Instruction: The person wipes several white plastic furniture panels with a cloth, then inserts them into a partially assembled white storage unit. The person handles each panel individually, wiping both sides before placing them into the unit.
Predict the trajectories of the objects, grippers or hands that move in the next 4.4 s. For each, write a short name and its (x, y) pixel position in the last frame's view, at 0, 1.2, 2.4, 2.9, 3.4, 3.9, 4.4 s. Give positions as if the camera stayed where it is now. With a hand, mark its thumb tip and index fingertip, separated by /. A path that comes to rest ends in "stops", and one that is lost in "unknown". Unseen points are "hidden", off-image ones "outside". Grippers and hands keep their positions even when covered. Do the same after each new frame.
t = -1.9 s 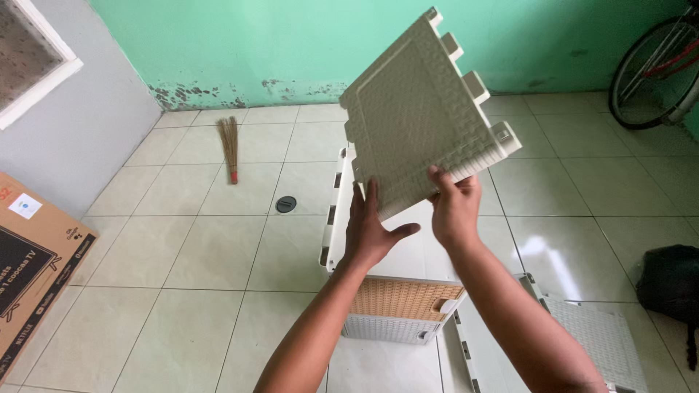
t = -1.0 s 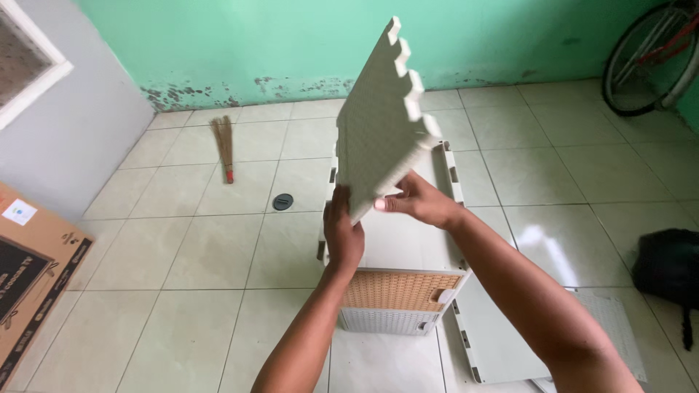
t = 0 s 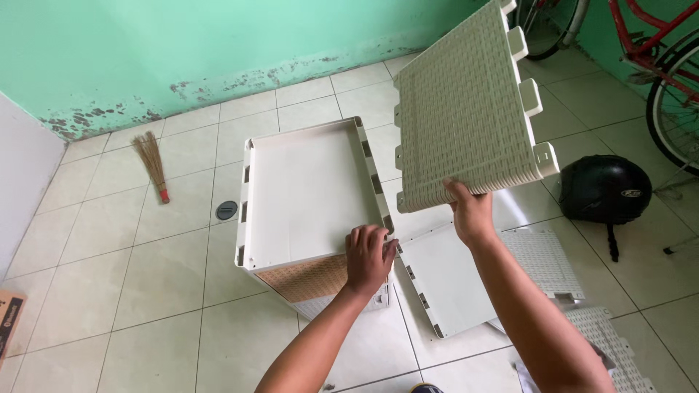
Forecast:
white woven plastic side panel: (464, 115) (297, 125) (302, 129) (306, 128) (317, 137) (316, 143) (305, 113)
left hand: (396, 242)/(386, 233) (313, 235)/(275, 208) (273, 209)/(241, 200) (251, 205)/(216, 196) (196, 199)/(192, 183) (207, 205)/(204, 193) (241, 210)/(214, 195)
right hand: (447, 182)/(455, 167) (332, 190)/(328, 170) (373, 180)/(363, 158) (386, 176)/(371, 152) (408, 163)/(387, 147) (406, 162)/(385, 147) (379, 157)/(368, 135)

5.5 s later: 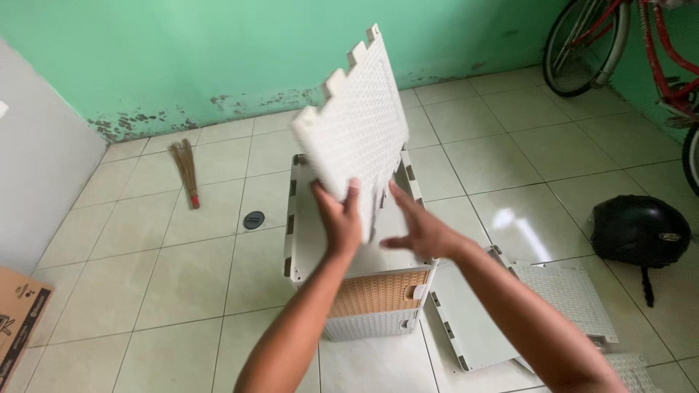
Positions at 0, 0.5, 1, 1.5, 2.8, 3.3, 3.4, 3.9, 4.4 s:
white woven plastic side panel: (358, 129) (397, 133) (352, 148) (351, 131) (255, 161) (243, 165) (241, 167) (252, 170) (254, 172)
left hand: (355, 180)/(330, 168) (355, 177)/(340, 172) (252, 154)/(238, 143) (312, 219)/(299, 205) (290, 247)/(285, 246) (292, 242)/(282, 240) (290, 242)/(280, 238) (294, 242)/(280, 233) (282, 243)/(278, 238)
right hand: (382, 241)/(393, 182) (434, 179)/(476, 146) (428, 180)/(419, 164) (363, 170)/(364, 165) (263, 154)/(275, 119) (214, 144)/(202, 129) (220, 149)/(201, 128) (206, 155)/(212, 146) (211, 155)/(216, 148)

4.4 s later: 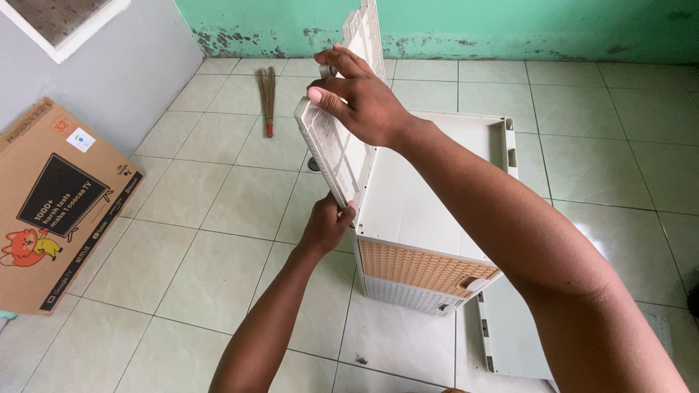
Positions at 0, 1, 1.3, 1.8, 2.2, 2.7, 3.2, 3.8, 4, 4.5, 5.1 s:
white woven plastic side panel: (344, 126) (357, 130) (364, 119) (360, 130) (356, 127) (332, 132) (332, 132) hidden hidden hidden hidden
left hand: (353, 204)/(350, 198) (356, 150)/(332, 101) (356, 146)/(357, 117) (348, 144)/(350, 117) (343, 143)/(342, 112) (369, 256)/(351, 241) outside/(535, 375) outside outside outside outside
right hand: (314, 99)/(317, 93) (339, 86)/(337, 52) (349, 49)/(351, 34) (363, 58)/(356, 50) (378, 82)/(399, 52) (487, 263)/(513, 226) outside outside outside outside outside

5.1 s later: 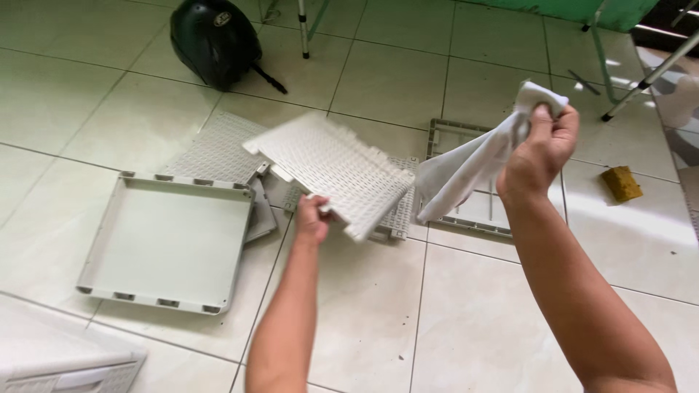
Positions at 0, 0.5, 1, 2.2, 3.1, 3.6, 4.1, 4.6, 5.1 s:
white woven plastic side panel: (328, 172) (342, 228) (341, 201) (375, 196) (421, 251) (406, 246) outside hidden hidden
white cloth: (481, 162) (423, 192) (409, 160) (418, 150) (447, 229) (392, 224) (355, 234) (334, 239) (319, 245)
left hand: (322, 198)/(311, 188) (226, 225)/(225, 190) (199, 235)/(196, 191) (277, 237)/(264, 179) (327, 264)/(328, 205) (317, 234)/(313, 189) (291, 238)/(283, 213) (307, 256)/(290, 227) (308, 269)/(299, 243)
right hand: (544, 110)/(541, 106) (466, 106)/(458, 107) (417, 112)/(391, 116) (396, 125)/(383, 110) (385, 97)/(377, 82) (325, 206)/(319, 188) (374, 165)/(368, 180) (331, 211)/(327, 222) (321, 237)/(315, 231)

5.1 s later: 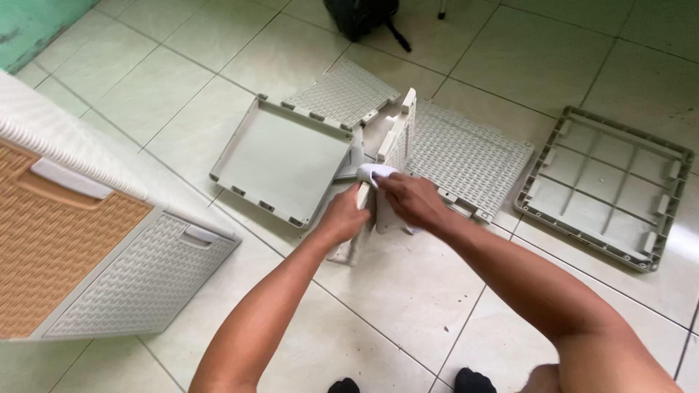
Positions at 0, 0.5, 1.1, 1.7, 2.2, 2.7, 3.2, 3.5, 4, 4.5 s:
white woven plastic side panel: (379, 169) (376, 169) (374, 173) (374, 158) (375, 156) (348, 171) (358, 160) (358, 170) (380, 203) (371, 167)
white cloth: (382, 191) (396, 188) (411, 160) (388, 200) (392, 209) (418, 197) (446, 181) (450, 182) (395, 160) (536, 104)
left hand: (366, 210)/(365, 185) (365, 209)/(360, 178) (363, 216)/(359, 183) (371, 164)/(369, 171) (371, 154)/(367, 158) (329, 163)/(322, 148) (302, 171)/(304, 165) (309, 180)/(306, 172) (342, 176)/(326, 153) (333, 172)/(309, 168)
right hand: (386, 183)/(381, 177) (413, 153)/(400, 153) (410, 142)/(402, 134) (382, 209)/(370, 196) (371, 223)/(354, 212) (455, 156)/(438, 154) (426, 143)/(431, 141) (418, 139)/(426, 137) (400, 173)/(399, 162) (637, 45)/(598, 50)

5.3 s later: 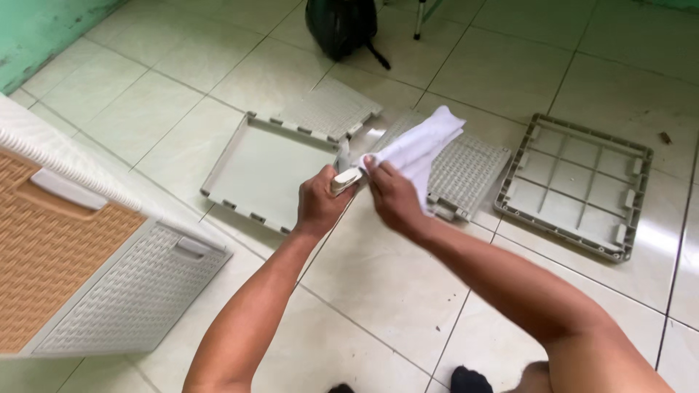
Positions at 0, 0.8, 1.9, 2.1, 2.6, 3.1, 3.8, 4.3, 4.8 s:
white woven plastic side panel: (377, 166) (381, 150) (357, 183) (356, 187) (358, 175) (364, 175) (338, 204) (347, 198) (351, 192)
white cloth: (415, 151) (363, 238) (429, 199) (403, 205) (368, 214) (371, 217) (387, 197) (383, 203) (379, 206)
left hand: (356, 184)/(336, 185) (353, 187)/(333, 189) (300, 224)/(303, 185) (307, 230)/(322, 203) (323, 208)/(331, 195) (334, 208)/(334, 197) (318, 220)/(316, 208) (324, 221)/(323, 210) (331, 223)/(325, 214)
right hand: (366, 178)/(361, 158) (367, 181)/(357, 166) (418, 141)/(420, 136) (392, 163)/(390, 161) (363, 193)/(354, 185) (356, 204)/(346, 198) (376, 168)/(368, 163) (371, 170)/(367, 169) (366, 193)/(363, 192)

